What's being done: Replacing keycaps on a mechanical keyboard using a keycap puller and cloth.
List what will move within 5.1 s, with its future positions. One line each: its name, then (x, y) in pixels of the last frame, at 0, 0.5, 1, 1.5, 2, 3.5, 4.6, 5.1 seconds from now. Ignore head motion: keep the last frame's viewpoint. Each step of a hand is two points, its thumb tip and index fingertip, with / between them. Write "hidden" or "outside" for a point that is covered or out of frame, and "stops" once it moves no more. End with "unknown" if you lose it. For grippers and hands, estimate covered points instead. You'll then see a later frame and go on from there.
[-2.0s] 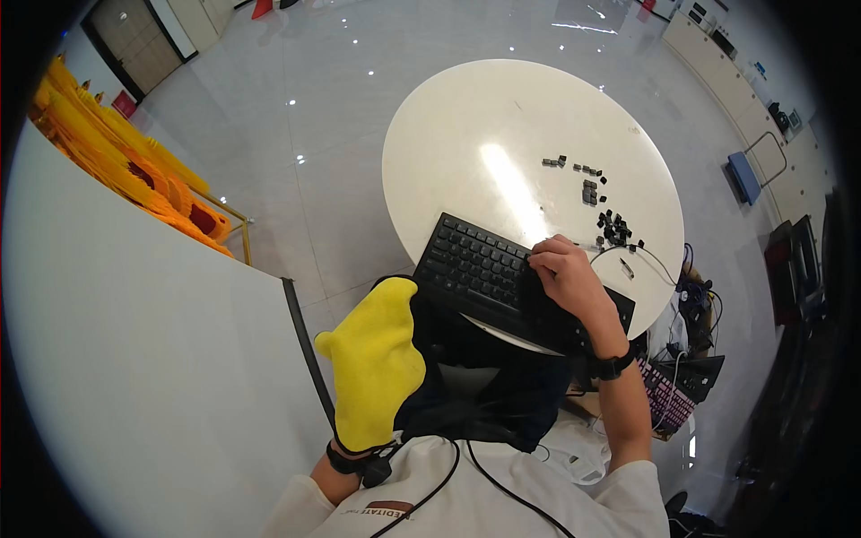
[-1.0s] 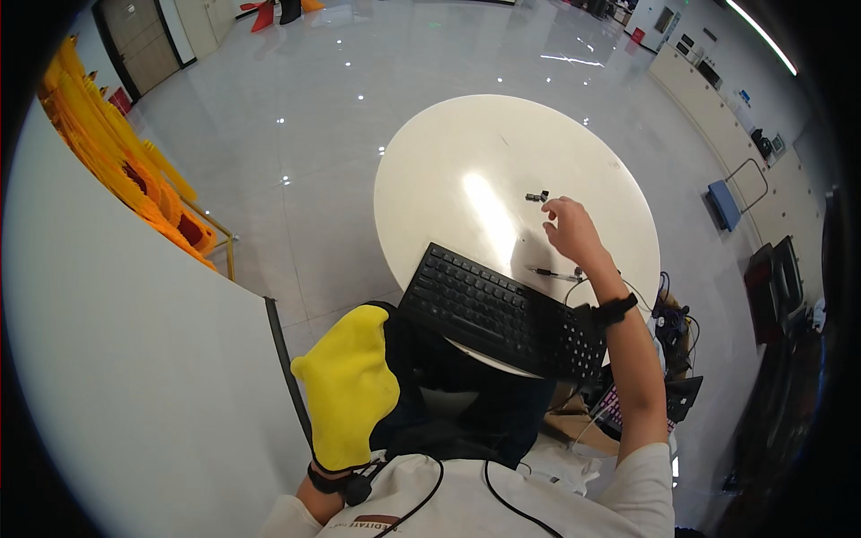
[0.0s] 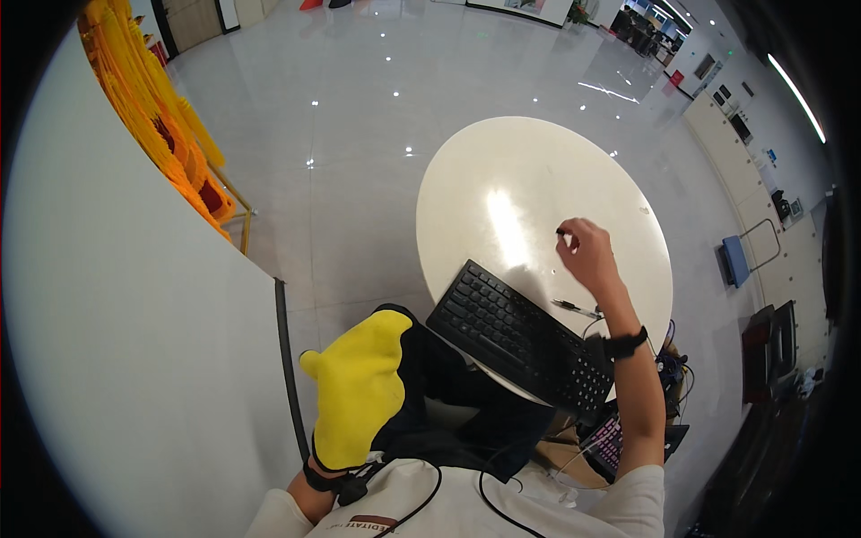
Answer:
yellow cleaning cloth: (358, 387) (410, 397) (405, 396) (407, 397) (411, 397) (404, 384) (392, 381) (390, 381)
black keycap: (560, 233) (458, 406) hidden hidden hidden (431, 397) (415, 417) (423, 424)
left hand: (388, 359)/(385, 324) (457, 394)/(465, 353) (413, 379)/(428, 347) (414, 381)/(431, 348) (422, 380)/(440, 349) (413, 390)/(423, 354) (407, 393)/(415, 359) (408, 394)/(415, 359)
right hand: (560, 238)/(561, 231) (458, 412)/(457, 396) (417, 439)/(415, 422) (419, 434)/(415, 422) (420, 434)/(422, 422) (420, 409)/(431, 401) (408, 428)/(417, 422) (410, 435)/(424, 414)

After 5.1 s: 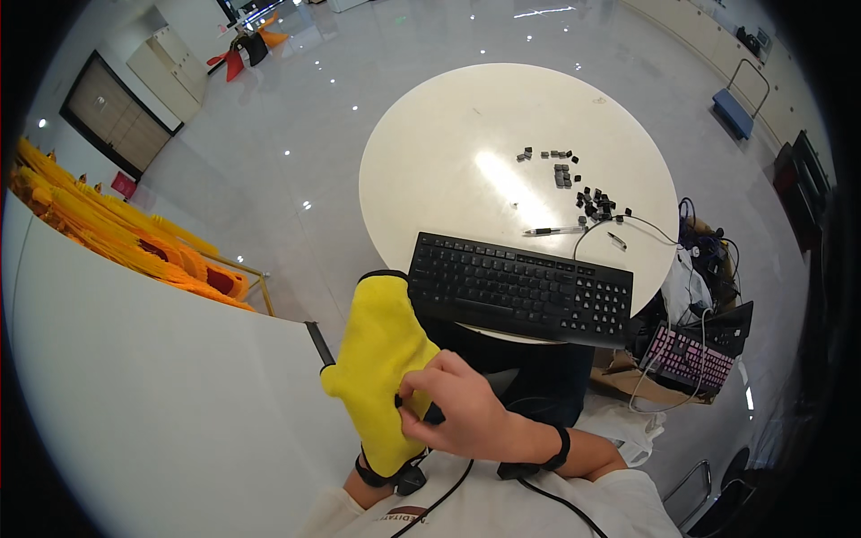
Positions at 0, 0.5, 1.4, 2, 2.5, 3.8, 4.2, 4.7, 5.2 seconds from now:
yellow cleaning cloth: (378, 370) (395, 374) (379, 366) (374, 369) (376, 369) (378, 372) (379, 371) (361, 384) (358, 382)
black keycap: (398, 401) (420, 380) (391, 417) (399, 411) (395, 397) (401, 388) (406, 390) (538, 259) (526, 256)
left hand: (393, 376)/(401, 342) (413, 376)/(419, 341) (392, 385)/(400, 354) (385, 381)/(393, 348) (375, 373)/(385, 339) (373, 361)/(385, 326) (370, 360)/(384, 325) (330, 352)/(346, 322) (326, 353)/(341, 324)
right hand: (402, 414)/(400, 391) (418, 397)/(418, 352) (399, 425)/(396, 386) (404, 416)/(398, 401) (403, 405)/(398, 390) (412, 398)/(411, 387) (416, 399)/(417, 390) (544, 267)/(545, 260) (533, 265)/(531, 255)

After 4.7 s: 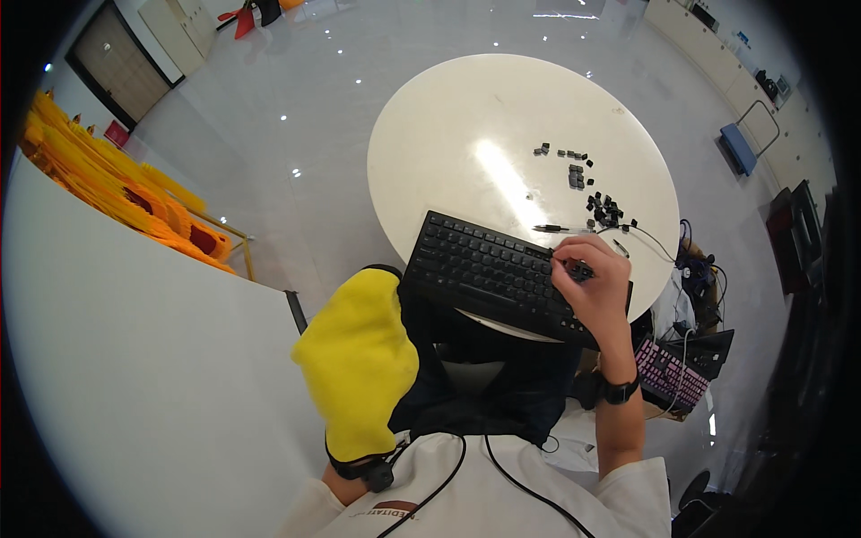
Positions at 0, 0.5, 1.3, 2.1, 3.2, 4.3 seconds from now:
yellow cleaning cloth: (357, 363) (352, 360) (357, 359) (365, 360) (345, 363) (394, 382)
black keycap: (552, 256) (534, 252) hidden hidden hidden hidden
black keycap: (537, 151) (537, 151) (537, 151) (537, 151) (537, 151) (433, 389)
left hand: (328, 326)/(346, 294) (322, 326)/(340, 296) (323, 326)/(341, 295) (330, 322)/(351, 292) (309, 324)/(332, 296) (382, 352)/(421, 313)
right hand: (556, 265)/(559, 258) (540, 261)/(539, 251) (538, 258)/(537, 255) (539, 254)/(534, 255) (554, 160)/(546, 146) (455, 392)/(439, 381)

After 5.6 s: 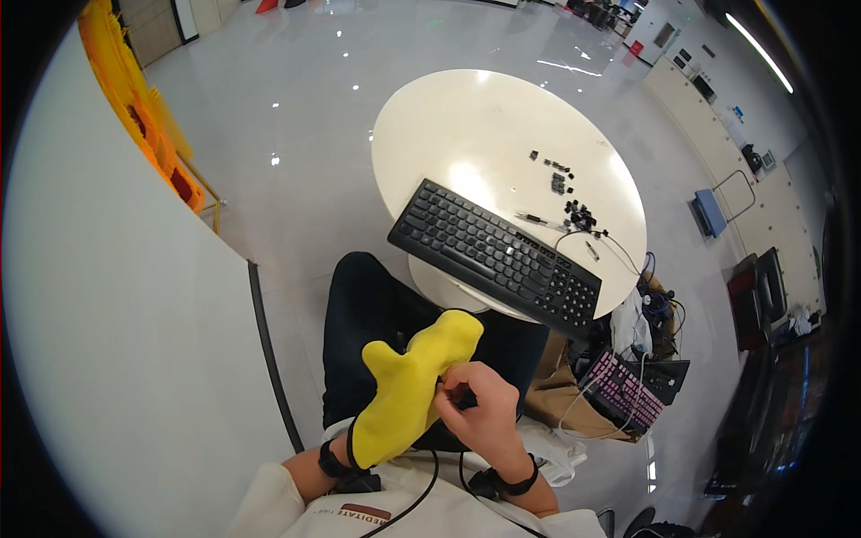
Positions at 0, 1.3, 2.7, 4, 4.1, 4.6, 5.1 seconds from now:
yellow cleaning cloth: (406, 383) (394, 367) (372, 362) (392, 369) (392, 367) (385, 362) (381, 366)
black keycap: (440, 381) hidden (402, 408) (390, 424) (394, 416) (404, 403) (402, 387)
left hand: (432, 357)/(458, 333) (412, 381)/(434, 351) (423, 376)/(437, 345) (405, 381)/(411, 345) (410, 384)/(416, 349) (404, 380)/(411, 346) (410, 384)/(416, 351)
right hand: (440, 389)/(448, 383) (411, 420)/(432, 424) (404, 419)/(422, 426) (396, 432)/(418, 438) (398, 429)/(426, 430) (408, 411)/(435, 406) (408, 395)/(438, 397)

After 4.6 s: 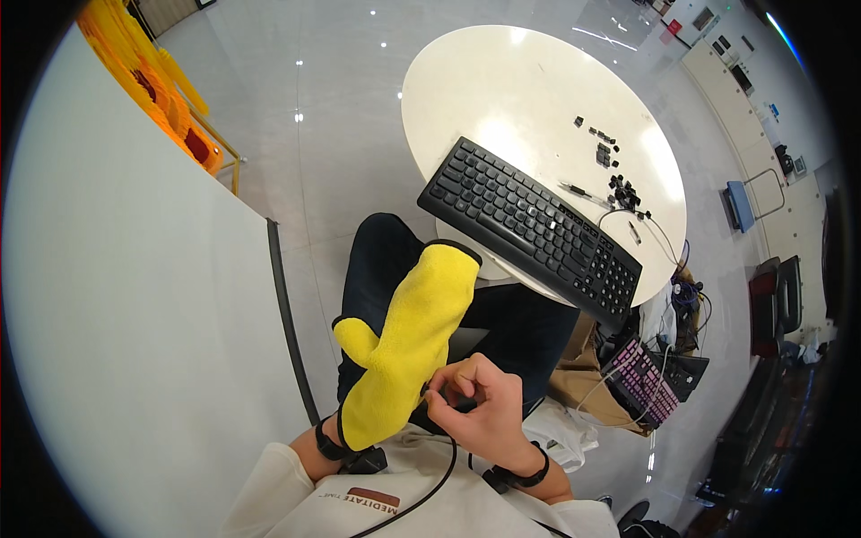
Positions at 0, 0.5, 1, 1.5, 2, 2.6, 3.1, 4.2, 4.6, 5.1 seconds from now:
yellow cleaning cloth: (408, 342) (402, 346) (389, 339) (389, 343) (388, 344) (400, 347) (405, 352) (408, 345) (414, 339) (402, 324)
black keycap: (425, 390) (425, 372) (417, 379) (417, 385) (414, 379) (416, 384) hidden (424, 370) (429, 364) (577, 220)
left hand: (427, 363)/(437, 325) (433, 368)/(442, 330) (424, 374)/(427, 337) (432, 378)/(435, 342) (436, 367)/(433, 335) (431, 360)/(441, 326) (421, 343)/(447, 313) (415, 329)/(452, 300) (458, 339)/(471, 296) (448, 314)/(476, 278)
right hand: (428, 396)/(458, 393) (430, 379)/(463, 384) (423, 380)/(448, 394) (423, 390)/(426, 381) (420, 389)/(419, 369) (431, 387)/(426, 376) (440, 392)/(412, 387) (435, 383)/(434, 373) (437, 376)/(437, 367) (581, 224)/(583, 217)

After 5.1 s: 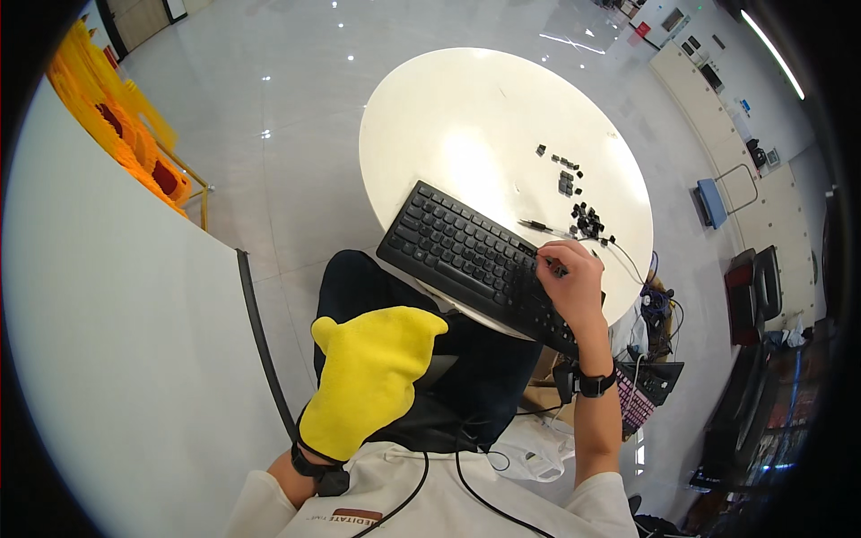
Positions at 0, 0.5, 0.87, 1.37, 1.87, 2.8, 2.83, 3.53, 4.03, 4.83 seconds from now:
yellow cleaning cloth: (369, 374) (371, 365) (377, 359) (379, 359) (385, 356) (345, 351) (342, 352) (314, 348) (393, 339) (403, 340)
black keycap: (540, 152) (540, 152) (540, 152) (540, 152) (540, 152) (540, 152) (540, 152) (529, 155) (473, 344) (428, 357)
left hand: (411, 361)/(435, 329) (412, 356)/(436, 326) (420, 349)/(443, 318) (423, 351)/(447, 319) (423, 343)/(453, 308) (396, 332)/(415, 297) (392, 332)/(411, 297) (369, 326)/(379, 276) (450, 339)/(472, 281) (436, 313)/(454, 276)
right hand: (541, 259)/(543, 252) (528, 257)/(528, 251) (527, 259)/(527, 252) (528, 257)/(525, 250) (529, 258)/(519, 248) (541, 168)/(546, 158) (539, 166)/(545, 157) (532, 161)/(537, 161) (469, 350)/(477, 337) (429, 371)/(427, 355)

